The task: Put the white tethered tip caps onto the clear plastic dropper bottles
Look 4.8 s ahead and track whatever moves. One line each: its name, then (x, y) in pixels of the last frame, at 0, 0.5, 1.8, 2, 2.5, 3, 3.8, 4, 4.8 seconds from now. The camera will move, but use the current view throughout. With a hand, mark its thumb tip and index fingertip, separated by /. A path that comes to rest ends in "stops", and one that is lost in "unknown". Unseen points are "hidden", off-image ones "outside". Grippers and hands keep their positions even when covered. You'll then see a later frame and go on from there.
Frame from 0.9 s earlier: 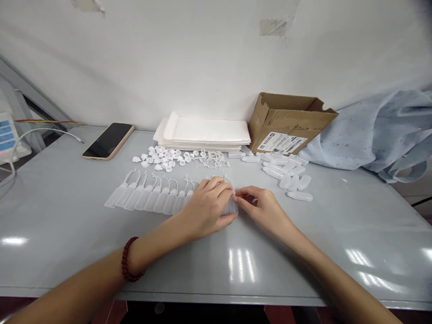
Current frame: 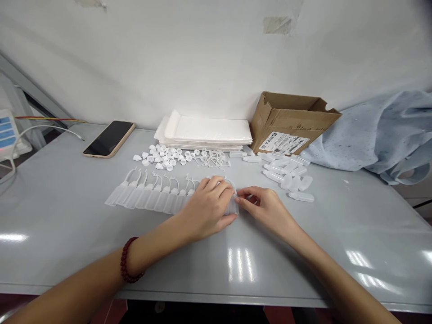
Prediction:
clear plastic dropper bottle: hidden hidden (272, 173) (272, 173) (270, 173) (269, 174) (264, 177) (262, 179) (244, 191)
white tethered tip cap: hidden hidden hidden hidden hidden hidden (190, 141) (188, 132) (214, 167)
left hand: (235, 213)/(234, 198) (235, 215)/(234, 198) (204, 162)/(204, 163) (197, 162)/(197, 169) (197, 158)/(199, 159) (199, 155)/(198, 160) (192, 138)/(192, 141) (187, 133)/(188, 134) (215, 168)/(216, 167)
right hand: (237, 197)/(234, 198) (239, 195)/(236, 194) (271, 175)/(264, 168) (274, 175)/(267, 168) (275, 177)/(269, 168) (273, 178)/(266, 171) (261, 178)/(257, 171) (258, 179)/(254, 173) (242, 194)/(240, 186)

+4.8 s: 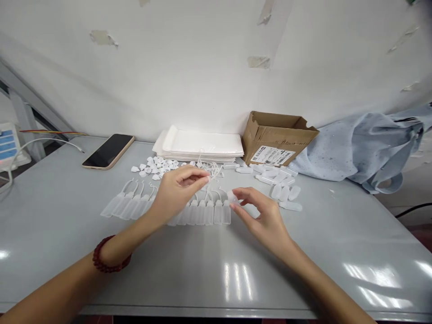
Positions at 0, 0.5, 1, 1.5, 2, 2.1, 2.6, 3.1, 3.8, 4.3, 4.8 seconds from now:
clear plastic dropper bottle: (235, 201) (223, 205) (226, 204) (226, 206) (228, 206) (229, 206) (231, 205) (231, 210) (239, 213) (237, 214) (236, 214)
white tethered tip cap: (208, 178) (221, 195) (223, 195) (224, 197) (225, 198) (226, 198) (232, 196) (233, 199) (239, 200) (237, 203) (235, 203)
left hand: (209, 179)/(210, 178) (216, 196)/(222, 198) (217, 201)/(225, 202) (219, 202)/(225, 201) (219, 203)/(224, 205) (219, 203)/(225, 205) (225, 216)/(231, 202) (229, 218)/(235, 198) (241, 223)/(239, 204) (236, 223)/(236, 205) (235, 223)/(233, 205)
right hand: (234, 204)/(232, 196) (225, 213)/(226, 198) (228, 209)/(227, 194) (227, 211)/(229, 201) (228, 211)/(231, 202) (229, 210)/(232, 205) (228, 209)/(239, 202) (227, 208)/(239, 203) (244, 200)/(241, 206) (247, 203)/(238, 210) (245, 206)/(236, 210)

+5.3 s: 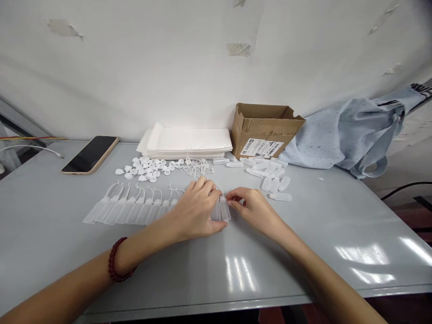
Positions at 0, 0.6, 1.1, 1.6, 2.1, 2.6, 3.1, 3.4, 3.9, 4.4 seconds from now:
white tethered tip cap: (223, 199) (223, 199) (223, 198) (224, 198) (231, 198) (230, 197) (226, 198) (225, 199) (224, 199) (216, 194)
left hand: (224, 222)/(220, 200) (225, 221)/(221, 198) (225, 222)/(221, 199) (228, 224)/(223, 199) (236, 221)/(227, 200) (232, 217)/(227, 199) (227, 217)/(223, 199) (227, 218)/(222, 201) (226, 221)/(222, 199) (221, 192)/(212, 179)
right hand: (232, 201)/(224, 203) (232, 203)/(227, 204) (231, 201)/(226, 201) (233, 200)/(228, 200) (237, 198)/(231, 199) (238, 200)/(231, 200) (235, 202)/(229, 202) (234, 202)/(227, 203) (233, 202)/(228, 202) (253, 197)/(243, 192)

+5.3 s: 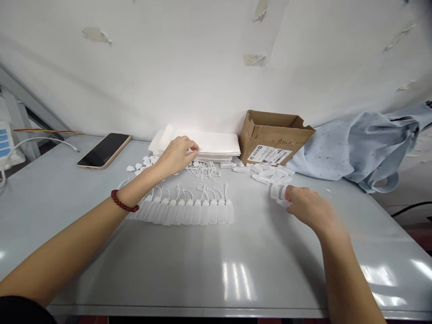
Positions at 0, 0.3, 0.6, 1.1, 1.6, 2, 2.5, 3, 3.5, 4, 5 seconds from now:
clear plastic dropper bottle: (283, 202) (264, 197) (233, 195) (220, 207) (219, 208) (218, 210) (217, 216) (218, 214) (219, 216) (221, 220) (230, 222)
white tethered tip cap: (199, 150) (192, 157) (200, 183) (207, 202) (209, 204) (210, 204) (215, 202) (217, 200) (216, 201) (216, 205) (220, 220)
left hand: (198, 152)/(198, 154) (193, 158)/(193, 160) (200, 183)/(202, 186) (210, 200)/(201, 216) (213, 203)/(200, 221) (214, 204)/(206, 221) (213, 204)/(212, 199) (222, 229)/(221, 200) (222, 229)/(222, 205) (222, 216)/(220, 195) (205, 193)/(205, 198)
right hand: (299, 205)/(289, 203) (268, 202)/(266, 197) (235, 200)/(235, 193) (224, 212)/(217, 203) (224, 215)/(209, 201) (222, 217)/(214, 202) (220, 215)/(210, 205) (219, 215)/(217, 205) (217, 216)/(218, 205) (217, 214)/(216, 209) (229, 217)/(220, 222)

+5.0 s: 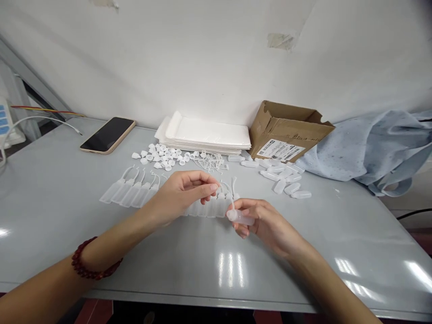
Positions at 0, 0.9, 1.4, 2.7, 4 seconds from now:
clear plastic dropper bottle: (243, 218) (246, 208) (244, 210) (255, 211) (249, 213)
white tethered tip cap: (232, 214) (235, 202) (232, 205) (232, 206) (229, 215)
left hand: (218, 186)/(216, 191) (224, 197)/(224, 204) (233, 213)/(235, 201) (225, 206)/(232, 209) (224, 217)/(237, 220)
right hand: (242, 212)/(232, 216) (243, 202)/(235, 206) (242, 204)/(233, 209) (235, 208)/(235, 213) (226, 217)/(235, 227)

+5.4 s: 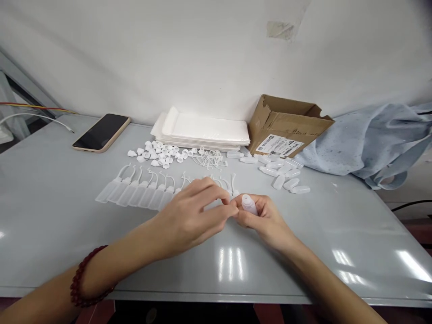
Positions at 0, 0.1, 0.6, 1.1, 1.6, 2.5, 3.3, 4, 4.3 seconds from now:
clear plastic dropper bottle: (248, 204) (246, 206) (250, 207) (253, 207) (254, 204) (254, 197) (256, 202) (253, 209) (245, 217)
left hand: (222, 209)/(236, 215) (220, 210)/(228, 217) (226, 206)/(226, 209) (221, 189)/(226, 205) (231, 213)/(231, 218) (229, 209)/(233, 210) (230, 207)/(232, 207) (229, 206)/(233, 207) (230, 211)/(237, 211)
right hand: (229, 215)/(233, 220) (228, 214)/(232, 220) (231, 214)/(235, 220) (232, 213)/(239, 219) (231, 207)/(233, 212) (239, 198)/(240, 206) (235, 203)/(235, 209) (228, 211)/(225, 212) (225, 217)/(228, 227)

